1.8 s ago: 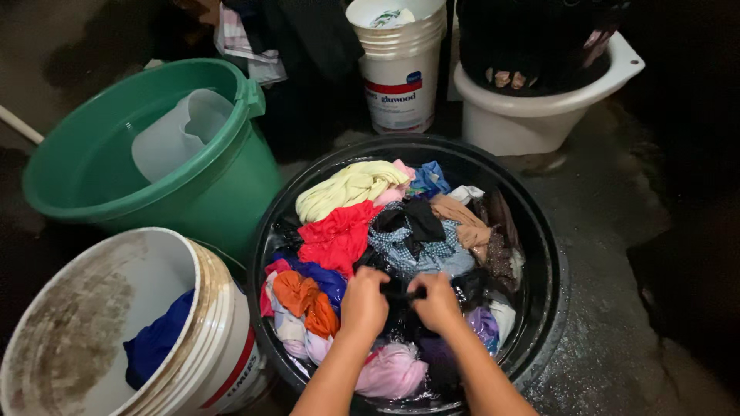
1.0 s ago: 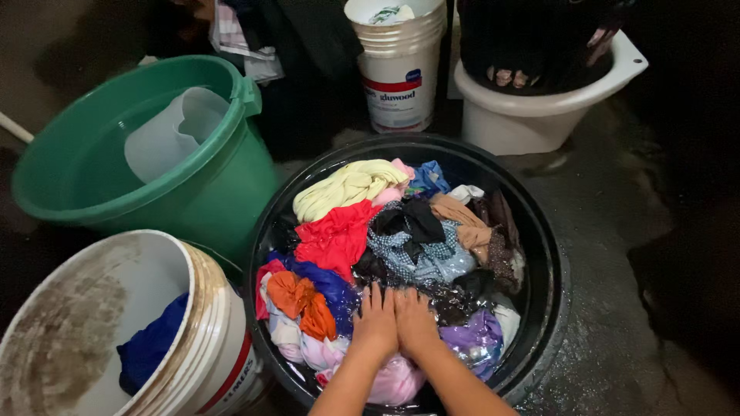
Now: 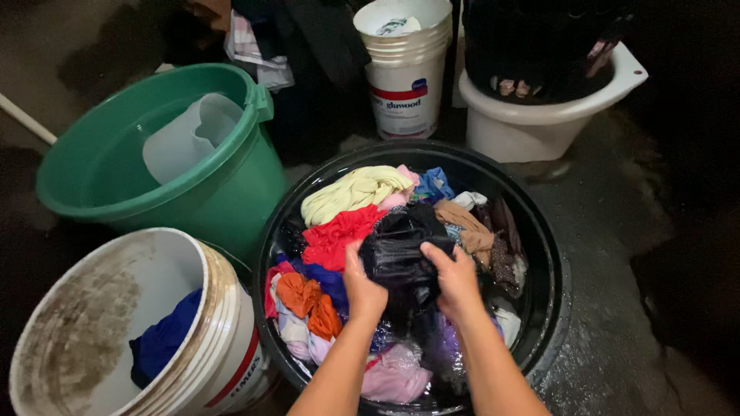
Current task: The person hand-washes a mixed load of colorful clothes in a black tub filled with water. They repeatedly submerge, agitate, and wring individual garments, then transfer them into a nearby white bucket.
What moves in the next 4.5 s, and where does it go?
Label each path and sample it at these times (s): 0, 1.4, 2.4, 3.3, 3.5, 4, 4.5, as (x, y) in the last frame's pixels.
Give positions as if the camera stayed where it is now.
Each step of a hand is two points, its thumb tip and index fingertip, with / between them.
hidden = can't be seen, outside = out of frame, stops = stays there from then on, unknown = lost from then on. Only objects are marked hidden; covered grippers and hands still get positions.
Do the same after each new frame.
dark navy garment: (400, 257) (402, 290) (406, 302) (399, 292) (397, 278) (418, 299) (409, 293)
left hand: (391, 270)/(371, 243) (392, 270)/(389, 276) (381, 261)/(406, 282) (410, 289)/(391, 286) (412, 298)/(393, 292) (406, 279)/(436, 299) (422, 307)/(401, 276)
right hand: (425, 244)/(424, 241) (411, 262)/(407, 268) (413, 273)/(411, 274) (394, 266)/(403, 260) (384, 263)/(389, 264) (469, 266)/(424, 243) (388, 267)/(403, 272)

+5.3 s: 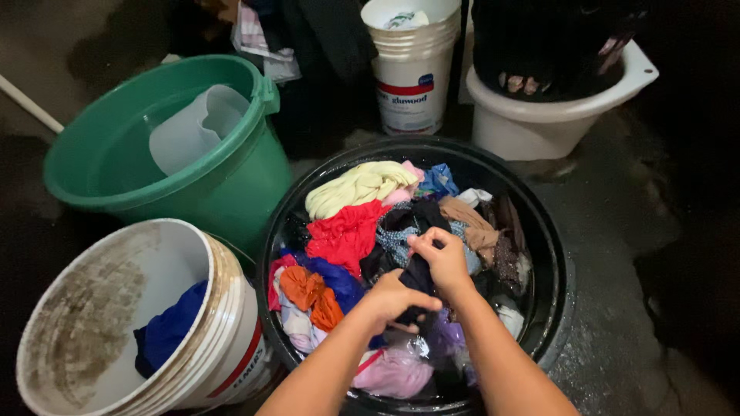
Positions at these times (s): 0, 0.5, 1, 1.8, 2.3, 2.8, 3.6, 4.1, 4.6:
dark navy garment: (415, 287) (410, 292) (366, 290) (115, 320) (150, 350) stops
gray and purple garment: (499, 324) (499, 324) (499, 324) (499, 324) (499, 324) (499, 324) (475, 336) (409, 310) (405, 318)
left hand: (437, 307)/(427, 296) (400, 306)/(395, 283) (345, 307)/(344, 277) (112, 349)/(95, 311) (144, 290)/(142, 278) (351, 269)/(349, 251) (401, 332)/(401, 305) (389, 292)/(385, 281) (390, 332)/(392, 318)
right hand: (412, 239)/(423, 252) (404, 256)/(411, 261) (359, 284)/(366, 265) (88, 307)/(103, 286) (147, 289)/(140, 275) (362, 266)/(358, 247) (413, 311)/(409, 306) (410, 293)/(409, 287) (411, 326)/(409, 308)

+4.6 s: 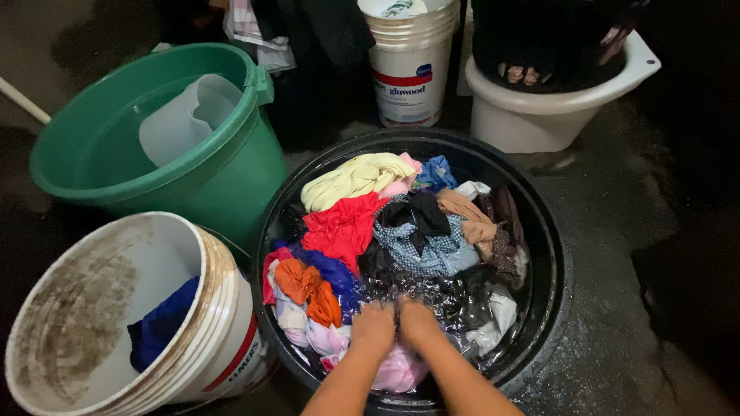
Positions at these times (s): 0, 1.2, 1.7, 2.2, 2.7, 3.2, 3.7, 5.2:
gray and purple garment: (399, 312) (404, 308) (411, 319) (406, 321) (415, 282) (388, 288) (405, 296) (404, 298)
left hand: (384, 326)/(386, 313) (399, 311)/(392, 299) (404, 341)/(396, 318) (393, 338)/(394, 325) (403, 296)/(386, 265) (386, 311)/(394, 300) (404, 278)/(394, 280) (391, 278)/(393, 279)
right hand: (405, 320)/(403, 302) (411, 312)/(415, 299) (428, 346)/(419, 329) (426, 353)/(420, 339) (413, 265)/(408, 251) (395, 334)/(408, 300) (408, 324)/(406, 302) (414, 264)/(410, 266)

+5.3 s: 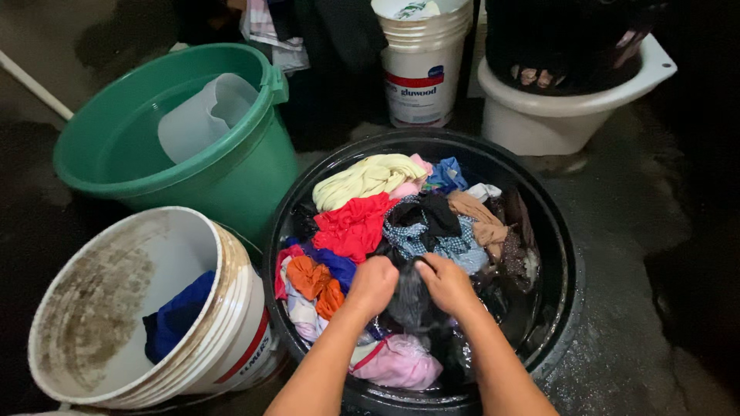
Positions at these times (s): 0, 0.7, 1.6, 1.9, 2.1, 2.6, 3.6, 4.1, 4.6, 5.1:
gray and purple garment: (408, 298) (398, 298) (413, 282) (397, 292) (396, 301) (403, 293) (402, 291) (390, 289) (411, 297) (386, 280)
left hand: (395, 265)/(388, 275) (399, 313)/(388, 309) (398, 251)/(398, 245) (386, 330)/(385, 310) (385, 334)/(390, 320) (400, 266)/(402, 265) (358, 253)/(364, 264) (372, 250)/(394, 253) (402, 287)/(404, 287) (382, 266)/(389, 244)
right hand: (418, 267)/(421, 265) (414, 320)/(418, 318) (430, 278)/(440, 266) (428, 314)/(417, 296) (422, 318)/(416, 305) (443, 284)/(430, 278) (460, 265)/(452, 257) (408, 309)/(397, 289) (420, 258)/(419, 259) (398, 303)/(401, 300)

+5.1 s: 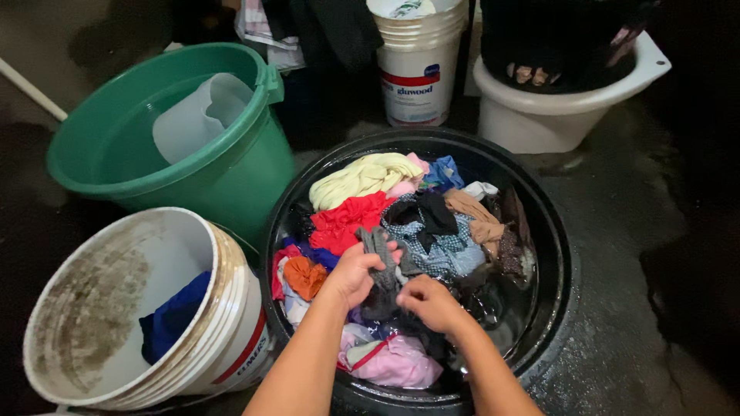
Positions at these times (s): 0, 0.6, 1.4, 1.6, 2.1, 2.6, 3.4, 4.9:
gray and purple garment: (386, 277) (405, 290) (396, 282) (409, 286) (401, 287) (421, 288) (404, 289) (401, 288)
left hand: (382, 264)/(389, 241) (392, 260)/(392, 271) (399, 292)/(398, 255) (396, 309)/(388, 266) (395, 257)/(405, 254) (409, 289)/(411, 280) (380, 319)/(380, 311) (369, 273)/(369, 264)
right hand: (398, 300)/(401, 297) (427, 254)/(422, 256) (408, 288)/(402, 285) (433, 257)/(427, 260) (415, 308)/(415, 275) (434, 266)/(424, 254) (408, 331)/(416, 302) (412, 314)/(421, 285)

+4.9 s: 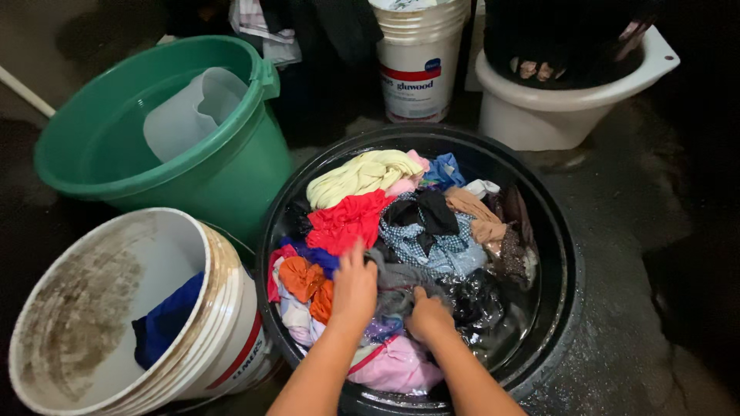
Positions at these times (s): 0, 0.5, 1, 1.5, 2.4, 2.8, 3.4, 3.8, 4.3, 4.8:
gray and purple garment: (401, 292) (403, 298) (399, 298) (401, 296) (398, 295) (406, 299) (419, 305) (402, 298) (410, 287) (404, 262)
left hand: (368, 278)/(368, 269) (370, 284)/(363, 274) (387, 315)/(375, 283) (367, 271)/(367, 271) (388, 312)/(386, 278) (394, 300)/(390, 294) (430, 265)/(422, 244) (396, 333)/(396, 280) (413, 329)/(386, 258) (382, 262)/(370, 239)
right hand: (412, 320)/(421, 289) (434, 297)/(445, 285) (407, 302)/(410, 286) (436, 314)/(426, 294) (395, 318)/(405, 285) (412, 303)/(409, 295) (414, 277)/(410, 264) (398, 303)/(400, 286) (417, 289)/(419, 274) (450, 278)/(438, 249)

